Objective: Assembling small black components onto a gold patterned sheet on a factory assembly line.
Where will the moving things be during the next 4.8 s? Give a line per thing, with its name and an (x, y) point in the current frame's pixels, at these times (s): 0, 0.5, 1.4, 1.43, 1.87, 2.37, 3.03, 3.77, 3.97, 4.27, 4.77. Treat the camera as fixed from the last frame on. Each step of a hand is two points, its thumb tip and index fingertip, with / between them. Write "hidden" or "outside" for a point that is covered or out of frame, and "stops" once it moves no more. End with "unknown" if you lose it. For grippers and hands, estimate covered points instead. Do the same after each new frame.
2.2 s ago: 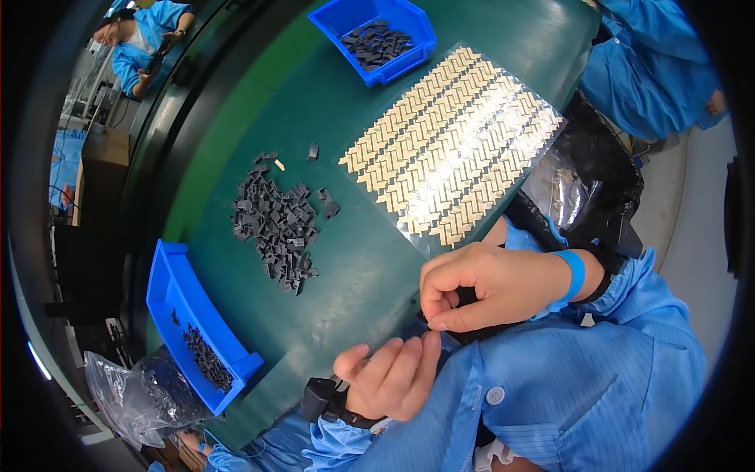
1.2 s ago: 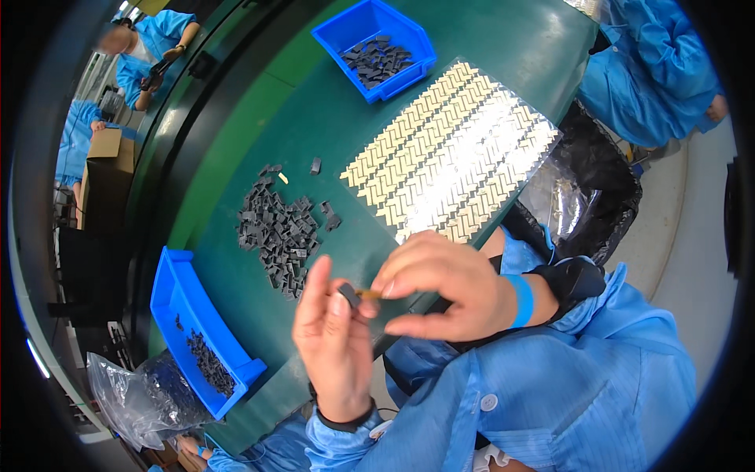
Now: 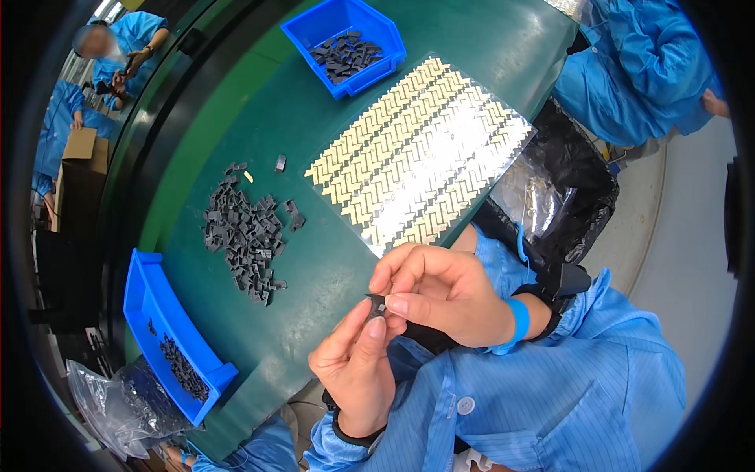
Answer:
black and gold adhesive strip: (374, 297) (378, 301) (377, 305) (377, 305) (380, 307) (383, 310) hidden hidden hidden hidden hidden
left hand: (370, 330)/(367, 302) (379, 331)/(366, 303) (367, 330)/(368, 308) (367, 330)/(367, 309) (367, 333)/(368, 316) (381, 334)/(370, 316) (390, 340)/(367, 299) (243, 396)/(246, 388) (150, 408)/(140, 402) (291, 312)/(254, 273) (408, 264)/(405, 218)
right hand: (396, 311)/(398, 307) (395, 314)/(396, 309) (392, 322)/(397, 316) (393, 322)/(397, 316) (396, 321)/(401, 313) (391, 332)/(389, 309) (384, 340)/(398, 332) (437, 310)/(466, 271) (475, 231)/(500, 224) (437, 262)/(440, 244) (428, 271)/(424, 248)

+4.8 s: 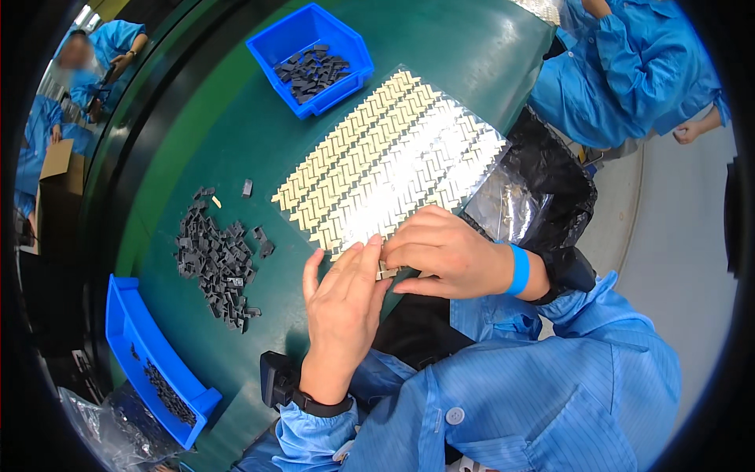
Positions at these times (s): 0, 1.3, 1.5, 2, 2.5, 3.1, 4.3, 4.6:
black and gold adhesive strip: hidden hidden hidden (403, 370) (382, 347) (382, 334) (366, 345) (375, 346)
left hand: (382, 286)/(376, 242) (415, 278)/(395, 263) (405, 293)/(388, 275) (396, 385)/(411, 372) (387, 358)/(383, 345) (371, 348)/(390, 342) (360, 359)/(374, 346) (353, 356)/(384, 351)
right hand: (403, 294)/(397, 272) (430, 204)/(424, 203) (416, 248)/(406, 245) (426, 376)/(416, 370) (405, 361)/(400, 348) (503, 227)/(498, 213) (383, 359)/(377, 349) (390, 354)/(384, 352)

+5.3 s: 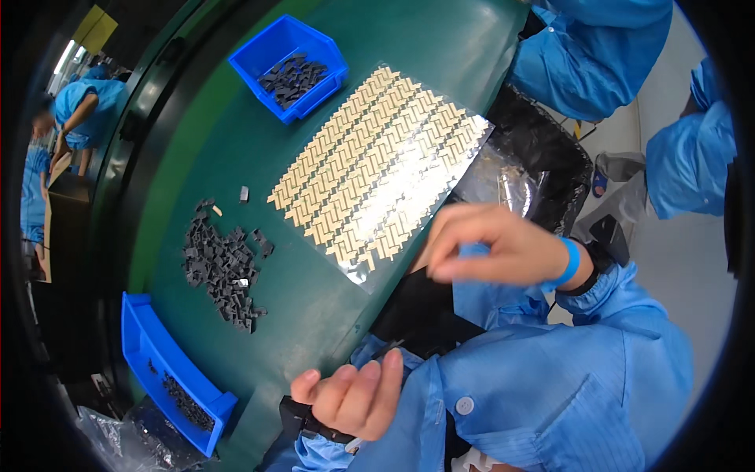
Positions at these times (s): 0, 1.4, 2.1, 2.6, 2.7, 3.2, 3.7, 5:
black and gold adhesive strip: (393, 346) (320, 326) (346, 307) (347, 323) (347, 323) (350, 324) (353, 328) hidden
small black plastic cover: hidden (304, 335) (350, 331) (351, 331) (351, 331) (354, 333) (355, 333) (362, 336)
left hand: (388, 363)/(396, 359) (297, 354)/(284, 325) (354, 354)/(335, 328) (360, 348)/(339, 325) (360, 347)/(339, 324) (363, 350)/(345, 331) (359, 352)/(347, 331) (375, 358)/(359, 340)
right hand: (444, 279)/(443, 278) (350, 353)/(324, 320) (372, 331)/(363, 309) (368, 331)/(363, 326) (367, 332)/(364, 326) (367, 340)/(375, 330) (367, 340)/(370, 333) (373, 347)/(377, 330)

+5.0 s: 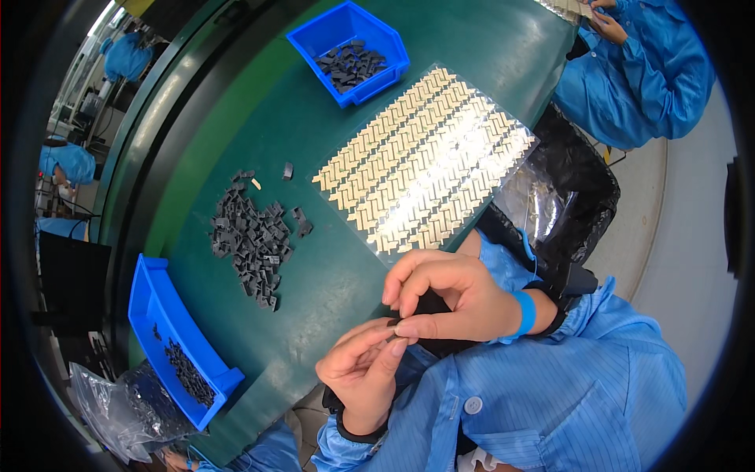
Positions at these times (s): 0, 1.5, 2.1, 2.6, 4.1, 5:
small black plastic cover: (394, 324) (396, 347) hidden hidden hidden hidden
black and gold adhesive strip: hidden hidden hidden hidden (429, 279) (437, 310)
left hand: (403, 348)/(390, 329) (376, 370)/(380, 348) (291, 321)/(255, 283) (398, 273)/(389, 228) (427, 296)/(433, 289) (438, 318)/(446, 310)
right hand: (404, 337)/(411, 320) (414, 352)/(434, 307) (432, 261)/(432, 245) (418, 273)/(411, 250) (441, 289)/(445, 276) (453, 320)/(449, 311)

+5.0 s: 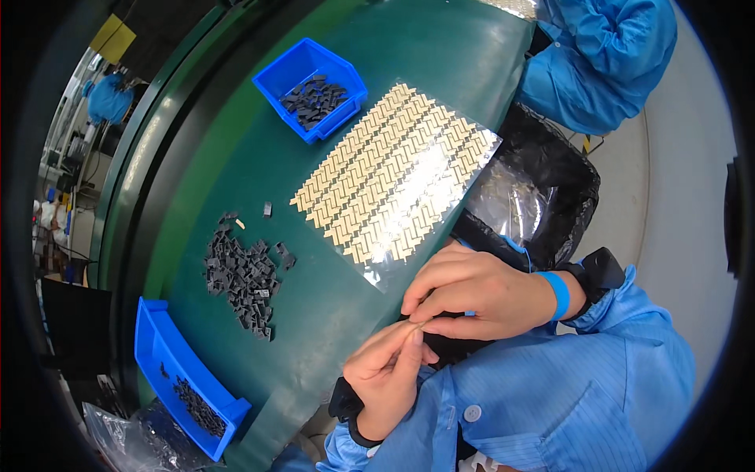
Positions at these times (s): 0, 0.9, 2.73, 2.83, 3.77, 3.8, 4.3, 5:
black and gold adhesive strip: (415, 326) (395, 318) (381, 350) (383, 353) (359, 305) (358, 304) (341, 334) (354, 332)
small black plastic cover: hidden hidden hidden hidden (264, 333) (268, 334) (362, 341) (358, 341)
left hand: (418, 334)/(425, 324) (393, 339)/(407, 325) (370, 367)/(381, 366) (370, 370)/(384, 371) (274, 344)/(266, 340) (271, 343)/(263, 340) (349, 362)/(350, 332) (366, 358)/(347, 336)
right hand: (430, 334)/(426, 326) (420, 335)/(406, 314) (474, 233)/(475, 228) (419, 311)/(420, 303) (375, 308)/(375, 302) (375, 310)/(373, 303) (367, 360)/(350, 332) (372, 341)/(373, 339)

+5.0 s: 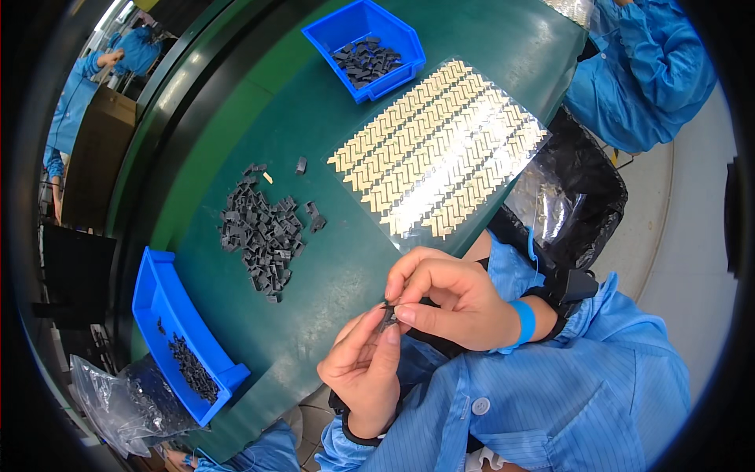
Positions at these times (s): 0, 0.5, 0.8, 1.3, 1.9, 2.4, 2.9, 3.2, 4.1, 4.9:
left hand: (394, 336)/(378, 309) (399, 336)/(382, 310) (398, 338)/(382, 312) (380, 337)/(376, 318) (404, 338)/(363, 295) (380, 342)/(387, 313) (241, 379)/(245, 372) (169, 385)/(163, 381) (417, 243)/(417, 203) (427, 272)/(423, 253)
right hand: (404, 318)/(406, 316) (403, 318)/(408, 315) (403, 323)/(410, 317) (397, 326)/(401, 311) (403, 337)/(403, 329) (399, 334)/(407, 328) (429, 341)/(424, 317) (490, 346)/(492, 344) (441, 239)/(440, 224) (433, 261)/(441, 254)

